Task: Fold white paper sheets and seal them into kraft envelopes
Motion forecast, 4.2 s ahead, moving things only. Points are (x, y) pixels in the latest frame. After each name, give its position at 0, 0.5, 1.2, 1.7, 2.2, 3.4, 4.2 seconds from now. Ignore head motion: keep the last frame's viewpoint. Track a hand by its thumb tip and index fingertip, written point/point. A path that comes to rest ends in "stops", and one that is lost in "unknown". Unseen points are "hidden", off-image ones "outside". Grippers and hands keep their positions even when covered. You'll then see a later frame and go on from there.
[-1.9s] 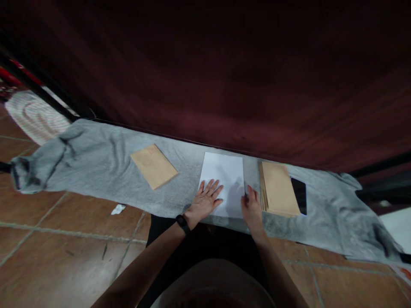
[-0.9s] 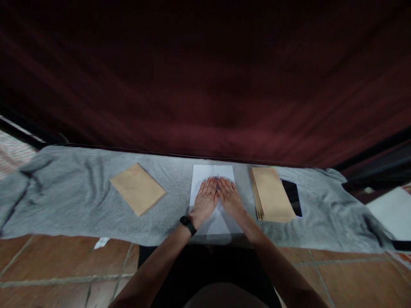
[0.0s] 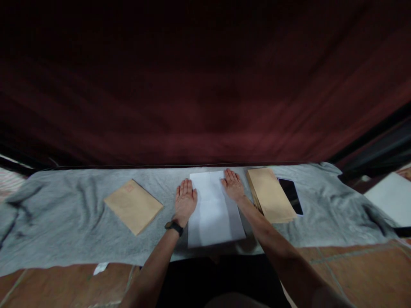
white paper sheet: (213, 206) (213, 206) (213, 206) (212, 209) (215, 222) (212, 202) (213, 202)
left hand: (194, 191)/(190, 181) (211, 237)/(211, 219) (196, 247)/(200, 231) (195, 248)/(201, 241) (192, 244)/(195, 240) (192, 205)/(190, 206) (193, 201)/(190, 203)
right hand: (223, 180)/(226, 172) (219, 231)/(217, 215) (234, 240)/(233, 220) (240, 238)/(232, 229) (240, 238)/(237, 234) (236, 201)/(235, 201) (231, 197)/(232, 191)

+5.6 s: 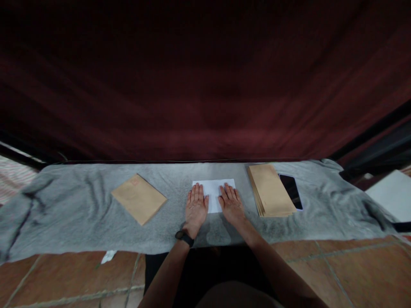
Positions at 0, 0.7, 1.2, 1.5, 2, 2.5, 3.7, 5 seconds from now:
left hand: (205, 198)/(201, 186) (204, 198)/(201, 186) (206, 197)/(200, 185) (224, 195)/(219, 184) (208, 193)/(202, 182) (200, 195)/(194, 184) (192, 203)/(187, 192) (211, 220)/(212, 204)
right hand: (220, 198)/(220, 187) (218, 193)/(220, 182) (227, 194)/(231, 182) (229, 194)/(231, 182) (228, 193)/(231, 182) (228, 192)/(231, 182) (234, 202)/(237, 190) (218, 216)/(217, 202)

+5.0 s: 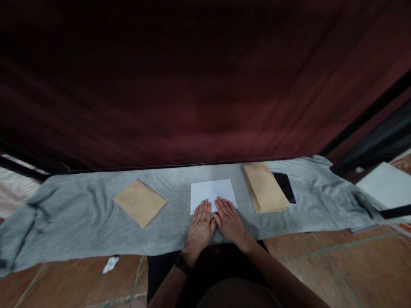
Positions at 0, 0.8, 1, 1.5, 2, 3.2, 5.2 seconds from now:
left hand: (211, 219)/(211, 204) (202, 215)/(196, 200) (213, 210)/(212, 195) (210, 206)/(207, 192) (201, 205)/(196, 192) (211, 196)/(211, 186) (199, 198)/(197, 193)
right hand: (217, 215)/(215, 202) (228, 211)/(230, 197) (221, 208)/(219, 197) (222, 205)/(222, 193) (228, 202)/(231, 190) (216, 194)/(215, 186) (213, 207)/(213, 189)

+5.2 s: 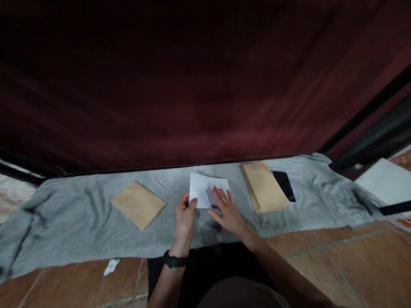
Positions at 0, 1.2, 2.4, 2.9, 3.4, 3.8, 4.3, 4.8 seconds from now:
white paper sheet: (209, 192) (211, 201) stops
left hand: (198, 199)/(196, 194) (194, 207)/(190, 192) (208, 229)/(199, 213) (205, 225)/(198, 209) (210, 216)/(210, 201) (205, 216)/(200, 201) (201, 212)/(195, 198) (209, 208)/(209, 194)
right hand: (212, 208)/(212, 190) (238, 207)/(236, 195) (227, 222)/(227, 206) (233, 219)/(233, 204) (217, 213)/(213, 202) (222, 210)/(224, 196) (225, 207)/(226, 193) (213, 205)/(210, 196)

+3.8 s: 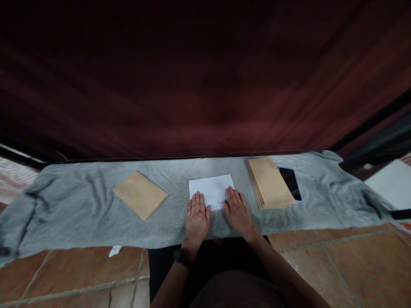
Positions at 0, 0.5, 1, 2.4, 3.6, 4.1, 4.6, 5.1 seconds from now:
left hand: (207, 209)/(202, 195) (203, 206)/(198, 191) (211, 201)/(212, 188) (211, 198)/(208, 186) (212, 192)/(212, 181) (207, 190)/(204, 179) stops
right hand: (225, 204)/(227, 190) (227, 201)/(230, 188) (215, 199)/(213, 190) (228, 196)/(231, 184) (217, 190)/(214, 182) (217, 191)/(214, 181) (211, 189)/(209, 181) (218, 188)/(218, 178)

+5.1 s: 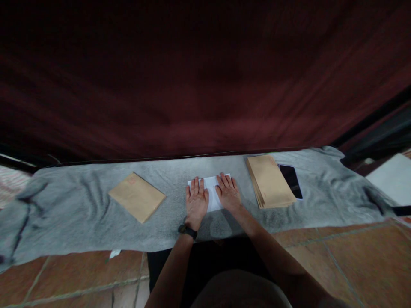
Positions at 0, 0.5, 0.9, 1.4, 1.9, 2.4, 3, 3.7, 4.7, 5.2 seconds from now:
left hand: (205, 191)/(202, 180) (202, 193)/(195, 182) (198, 196)/(190, 185) (189, 202)/(186, 190) (212, 222)/(214, 205) (213, 225)/(212, 210) (217, 223)/(214, 207) (213, 217)/(213, 201) (211, 199)/(209, 187) (208, 197)/(204, 185)
right hand: (217, 187)/(217, 177) (225, 188)/(227, 177) (229, 189)/(231, 178) (236, 189)/(235, 179) (216, 217)/(211, 204) (220, 221)/(217, 207) (225, 217)/(226, 202) (219, 214)/(215, 203) (219, 214)/(216, 201) (225, 207)/(228, 193)

